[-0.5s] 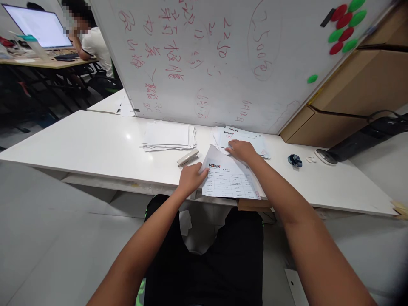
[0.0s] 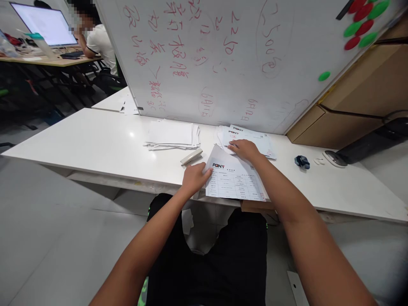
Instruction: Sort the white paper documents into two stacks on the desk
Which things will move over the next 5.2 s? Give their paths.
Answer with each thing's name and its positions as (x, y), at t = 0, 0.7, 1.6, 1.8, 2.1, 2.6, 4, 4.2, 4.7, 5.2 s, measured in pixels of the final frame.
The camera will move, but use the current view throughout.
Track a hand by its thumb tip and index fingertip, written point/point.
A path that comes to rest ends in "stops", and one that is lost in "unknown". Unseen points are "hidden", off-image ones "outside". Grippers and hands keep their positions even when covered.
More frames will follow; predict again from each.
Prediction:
PONY testing report cover sheet: (251, 144) (247, 143) (264, 175) (313, 192) (294, 184) (286, 188) (254, 177) (256, 175) (305, 162) (268, 163)
white sheets with blank backs: hidden (230, 145) (246, 163) (284, 168) (249, 161) (242, 171) (231, 168) (232, 167) (250, 114) (238, 127)
left hand: (211, 169)/(205, 174) (220, 153)/(221, 158) (267, 185)/(259, 173) (291, 192)/(278, 174) (258, 169)/(251, 166) (246, 176)/(247, 177) (237, 178)/(236, 173) (237, 176)/(237, 172) (247, 126)/(243, 126) (225, 131)/(221, 130)
right hand: (229, 146)/(230, 145) (239, 149)/(236, 149) (282, 186)/(270, 182) unknown

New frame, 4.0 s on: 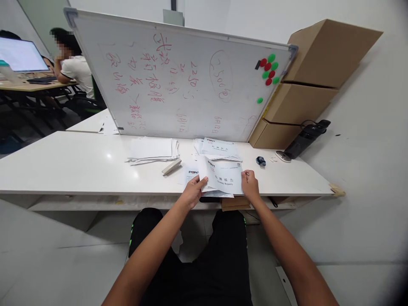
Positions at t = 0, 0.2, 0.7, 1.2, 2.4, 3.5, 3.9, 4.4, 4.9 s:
PONY testing report cover sheet: (224, 177) (226, 175) (260, 161) (236, 165) (213, 190) (202, 187) (206, 191) (207, 176) (221, 188)
PONY sheet with printed table: (203, 180) (203, 180) (203, 180) (203, 180) (210, 194) (201, 187) (204, 191) (205, 178) hidden
white sheets with blank backs: (203, 170) (204, 169) (212, 129) (208, 139) (216, 151) stops
left hand: (209, 177)/(209, 174) (209, 176)/(210, 174) (213, 137)/(211, 137) (199, 143)/(196, 142) (194, 203)/(191, 186) (189, 191)/(193, 195) (189, 201)/(192, 198) (188, 181)/(188, 175) (177, 159)/(175, 160)
right hand: (243, 172)/(242, 172) (247, 171)/(246, 172) (269, 175)/(267, 172) (257, 170)/(256, 171) (244, 195)/(247, 193) (225, 185)/(224, 179) (223, 187)/(225, 174) (215, 178)/(215, 174) (228, 194)/(230, 191)

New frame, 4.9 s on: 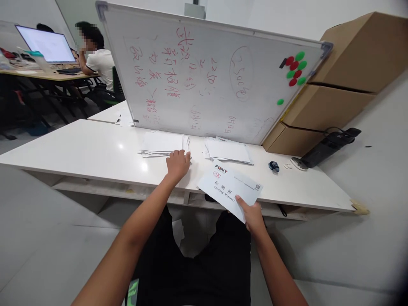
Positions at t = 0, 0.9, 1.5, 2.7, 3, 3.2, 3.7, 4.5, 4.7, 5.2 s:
PONY testing report cover sheet: (229, 190) (205, 190) (206, 192) (229, 189) (220, 161) (205, 126) (165, 144) stops
beige stapler: (183, 167) (192, 172) (191, 175) (190, 174) (189, 174) (189, 176) (194, 175) (189, 170) (190, 169) (196, 169)
left hand: (189, 155)/(186, 157) (202, 162)/(197, 163) (201, 164)/(199, 161) (201, 158)/(196, 164) (196, 154)/(195, 161) (195, 156)/(195, 162) (196, 163)/(197, 163) (188, 156)/(188, 161) (187, 155)/(187, 160) (213, 158)/(212, 160)
right hand: (237, 197)/(239, 194) (215, 193)/(216, 189) (214, 194)/(215, 192) (238, 198)/(241, 192) (231, 166)/(238, 162) (214, 131)/(219, 128) (180, 145)/(184, 137) (221, 157)/(221, 157) stops

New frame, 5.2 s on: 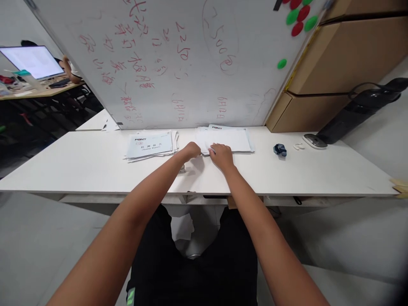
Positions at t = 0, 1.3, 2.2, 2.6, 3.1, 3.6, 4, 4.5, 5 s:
white sheets with blank backs: (226, 140) (226, 139) (228, 139) (228, 139) (243, 121) (242, 122) (230, 138) (221, 182) (221, 197)
left hand: (202, 152)/(201, 155) (195, 132)/(205, 147) (204, 151)/(201, 155) (203, 144)/(202, 144) (216, 143)/(215, 136) (215, 141)/(211, 144) (208, 142)/(210, 145) (201, 199)/(200, 204) (188, 204)/(200, 201)
right hand: (211, 149)/(210, 148) (212, 149)/(210, 149) (213, 147)/(213, 149) (220, 144)/(219, 145) (240, 141)/(242, 137) (245, 140)/(245, 136) (227, 141)/(222, 136) (218, 202)/(207, 194) (212, 218)/(202, 212)

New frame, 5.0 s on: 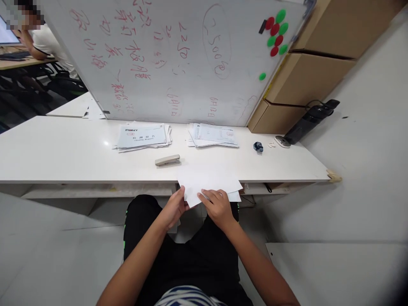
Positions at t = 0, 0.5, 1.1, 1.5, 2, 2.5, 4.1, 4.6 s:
white sheets with blank backs: (210, 186) (210, 194) (205, 161) (209, 159) (202, 164) (194, 166) (174, 131) (143, 135)
beige stapler: (168, 160) (168, 160) (168, 160) (168, 160) (174, 161) (176, 162) stops
left hand: (186, 188)/(195, 187) (189, 198)/(191, 197) (185, 165)/(185, 161) (181, 161)/(182, 160) (170, 146)/(170, 143) (174, 150)/(173, 149) (175, 151)/(174, 153) (174, 150)/(174, 153)
right hand: (206, 200)/(197, 195) (235, 194)/(235, 187) (215, 161)/(218, 154) (223, 165)/(224, 160) (216, 165)/(217, 162) (206, 164)/(207, 161) (184, 133)/(189, 131) (161, 126)/(169, 122)

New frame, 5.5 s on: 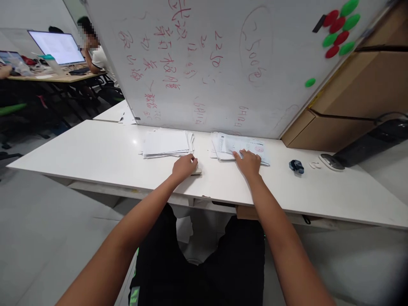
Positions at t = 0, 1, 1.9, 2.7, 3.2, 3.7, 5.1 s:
printed sheets with red stamp: (245, 148) (245, 149) (254, 148) (255, 148) (255, 147) (255, 149) (215, 209)
left hand: (196, 159)/(195, 163) (196, 159)/(195, 163) (223, 150)/(223, 146) (218, 150)/(218, 150) (219, 147)/(218, 148) (228, 150)/(223, 149) (199, 200)/(205, 194)
right hand: (236, 153)/(239, 153) (234, 153)/(234, 154) (236, 151)/(236, 154) (237, 151)/(236, 153) (238, 152)/(235, 152) (233, 151)/(233, 151) (254, 198)/(266, 177)

